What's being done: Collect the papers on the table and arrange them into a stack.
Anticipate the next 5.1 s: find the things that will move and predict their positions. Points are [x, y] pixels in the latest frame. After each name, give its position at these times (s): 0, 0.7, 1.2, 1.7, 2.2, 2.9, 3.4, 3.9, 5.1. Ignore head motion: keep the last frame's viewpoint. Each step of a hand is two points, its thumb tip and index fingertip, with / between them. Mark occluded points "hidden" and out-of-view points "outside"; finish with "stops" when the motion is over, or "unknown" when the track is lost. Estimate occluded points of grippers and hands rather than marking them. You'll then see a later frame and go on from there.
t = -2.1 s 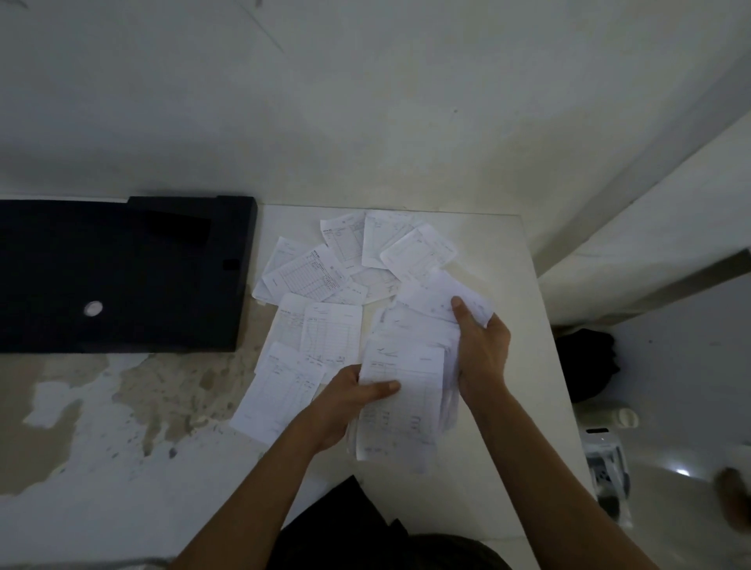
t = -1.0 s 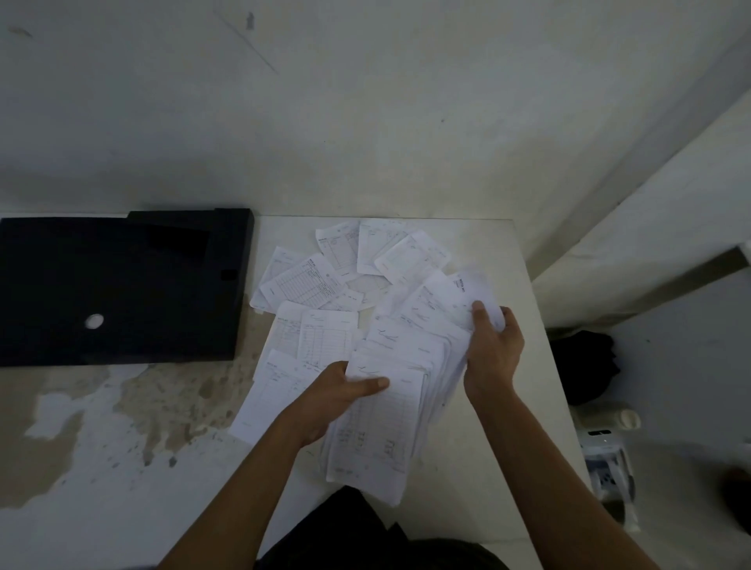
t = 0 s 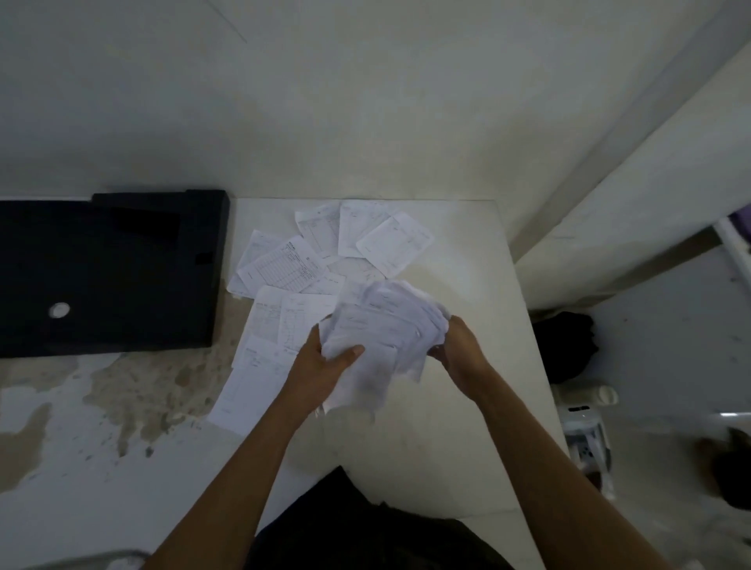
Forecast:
stack of white papers: [375, 338] [385, 329] [384, 337] [383, 340] [367, 350] [370, 350] [367, 353] [368, 351] [365, 339]
left hand: [358, 347]/[333, 327] [369, 344]/[366, 343] [369, 353]/[367, 350] [375, 347]/[364, 332] [355, 335]/[360, 310] [352, 341]/[355, 318] [347, 344]/[353, 324] [355, 337]/[359, 319] [361, 342]/[356, 340]
right hand: [427, 322]/[412, 317] [400, 332]/[399, 311] [398, 337]/[406, 316] [415, 341]/[415, 320] [411, 316]/[405, 330] [421, 301]/[423, 317] [476, 309]/[469, 301] [397, 332]/[380, 326] [391, 350]/[400, 309]

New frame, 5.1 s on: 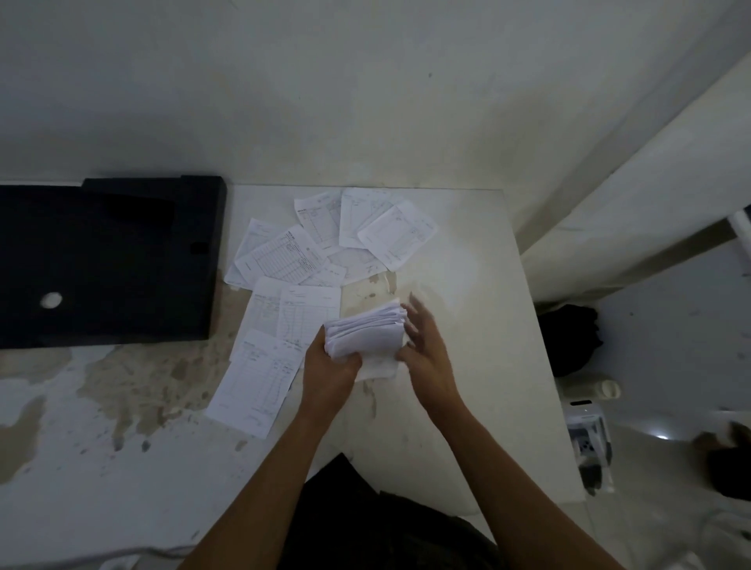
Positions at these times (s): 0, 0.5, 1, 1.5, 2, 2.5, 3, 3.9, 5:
stack of white papers: [367, 336] [368, 340] [362, 332] [362, 347] [368, 322] [375, 356] [292, 334] [290, 355] [286, 298]
white paper receipt: [253, 384] [253, 384] [253, 384] [253, 384] [253, 384] [253, 384] [236, 402] [249, 417] hidden
overlapping white paper receipts: [291, 311] [291, 311] [291, 311] [291, 311] [291, 311] [291, 311] [291, 311] [283, 331] hidden
left hand: [363, 339]/[358, 336] [351, 352]/[344, 346] [350, 335]/[346, 321] [349, 328]/[354, 317] [353, 335]/[345, 308] [327, 381]/[318, 369] [215, 376]/[217, 356] [196, 351]/[205, 335] [268, 261]/[249, 241]
right hand: [394, 348]/[404, 305] [393, 341]/[420, 288] [377, 344]/[387, 286] [379, 332]/[377, 329] [390, 339]/[388, 331] [403, 395]/[403, 393] [287, 329]/[315, 322] [290, 356]/[333, 335] [294, 296]/[310, 290]

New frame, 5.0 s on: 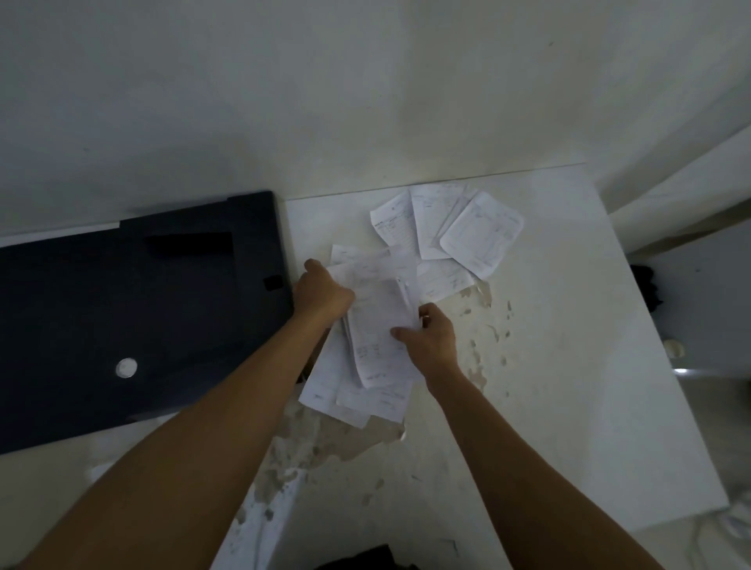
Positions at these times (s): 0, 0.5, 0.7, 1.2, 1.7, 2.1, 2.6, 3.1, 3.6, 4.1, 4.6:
stack of white papers: [383, 331] [457, 365] [485, 381] [544, 383] [623, 308] [604, 318] [640, 257] [550, 343] [525, 334] [541, 359] [518, 352]
white paper receipt: [352, 255] [366, 286] [376, 284] [462, 296] hidden hidden hidden hidden hidden hidden hidden
left hand: [352, 290]/[323, 268] [385, 316]/[336, 282] [378, 307]/[344, 278] [473, 318]/[465, 332] [522, 340]/[522, 340] [588, 391]/[567, 373] [461, 410]/[461, 385] [504, 377]/[507, 363] [488, 360]/[483, 333] [458, 324]/[448, 321] [488, 377]/[483, 369]
right hand: [393, 328]/[407, 318] [466, 372]/[471, 346] [496, 389]/[493, 362] [561, 378]/[536, 346] [643, 304]/[604, 272] [610, 300]/[579, 278] [675, 260]/[647, 234] [586, 316]/[556, 297] [547, 336]/[527, 311] [549, 385]/[549, 332] [536, 378]/[524, 351]

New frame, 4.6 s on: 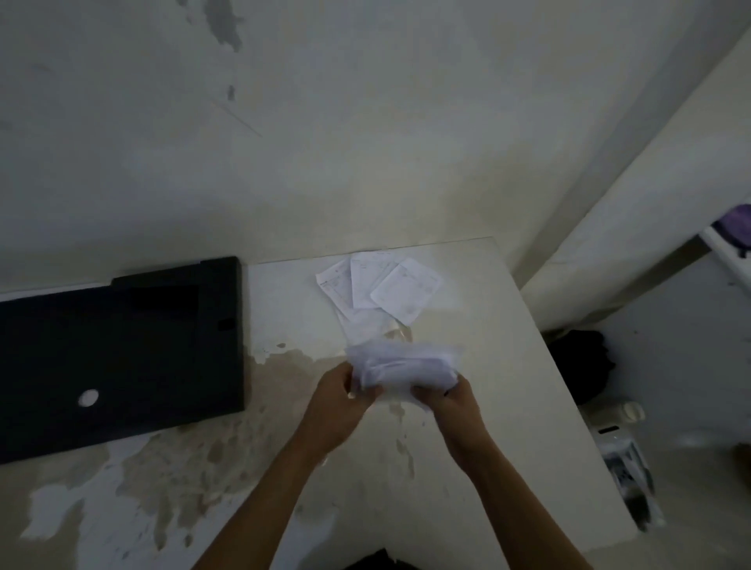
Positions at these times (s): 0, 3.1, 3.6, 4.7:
stack of white papers: [402, 368] [377, 288] [365, 298] [374, 348]
bunch of white paper receipts: [377, 289] [338, 256] [363, 228] hidden
left hand: [378, 390]/[373, 382] [332, 302]/[327, 293] [364, 302]/[356, 307] [361, 349]/[354, 341]
right hand: [416, 389]/[410, 369] [389, 291]/[403, 283] [378, 302]/[392, 283] [386, 346]/[393, 329]

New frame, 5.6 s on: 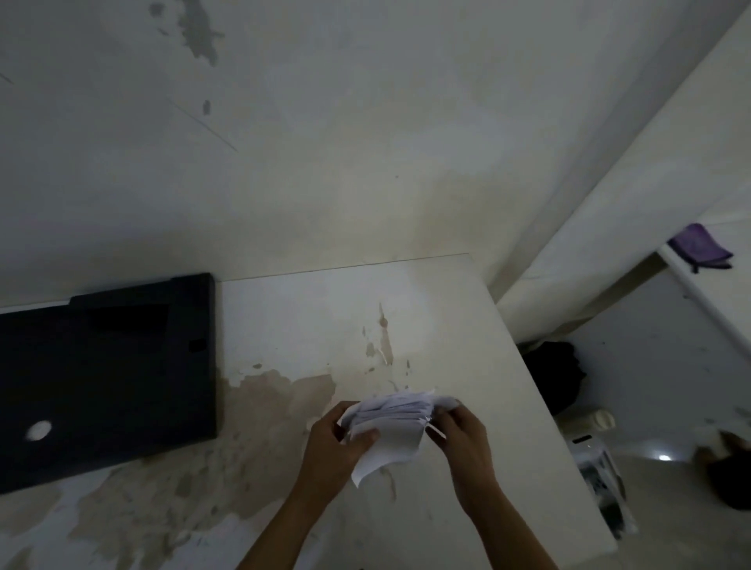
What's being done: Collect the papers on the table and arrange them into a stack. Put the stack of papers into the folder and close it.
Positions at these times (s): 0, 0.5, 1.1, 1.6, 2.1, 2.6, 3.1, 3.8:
stack of white papers: [390, 429] [382, 421] [373, 411] [359, 414] [350, 411] [353, 412] [336, 445] [211, 430]

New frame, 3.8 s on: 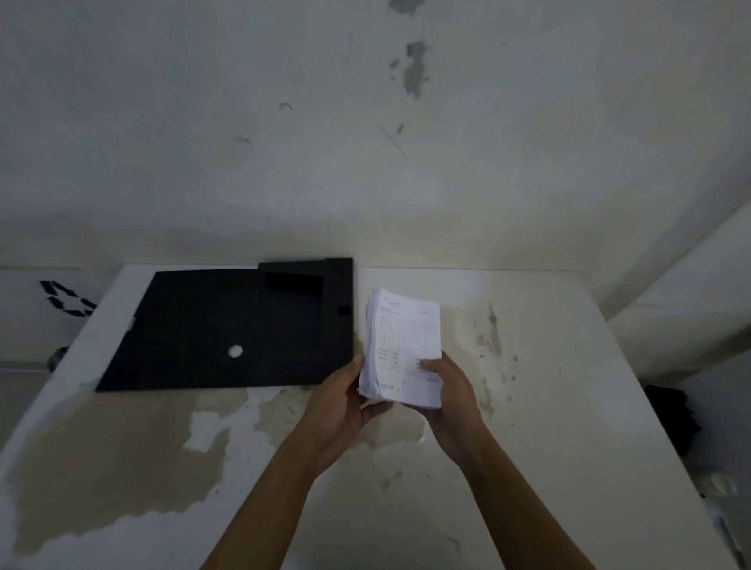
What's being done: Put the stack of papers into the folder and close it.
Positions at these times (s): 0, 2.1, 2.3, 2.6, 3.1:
stack of white papers: [402, 349] [280, 313] stops
black box folder: [238, 326] [238, 326] [238, 326] [254, 332] [275, 323]
right hand: [413, 358]/[411, 354] [301, 337]/[317, 314] [325, 371]/[346, 340] [332, 377]/[346, 342] [347, 340]/[348, 350]

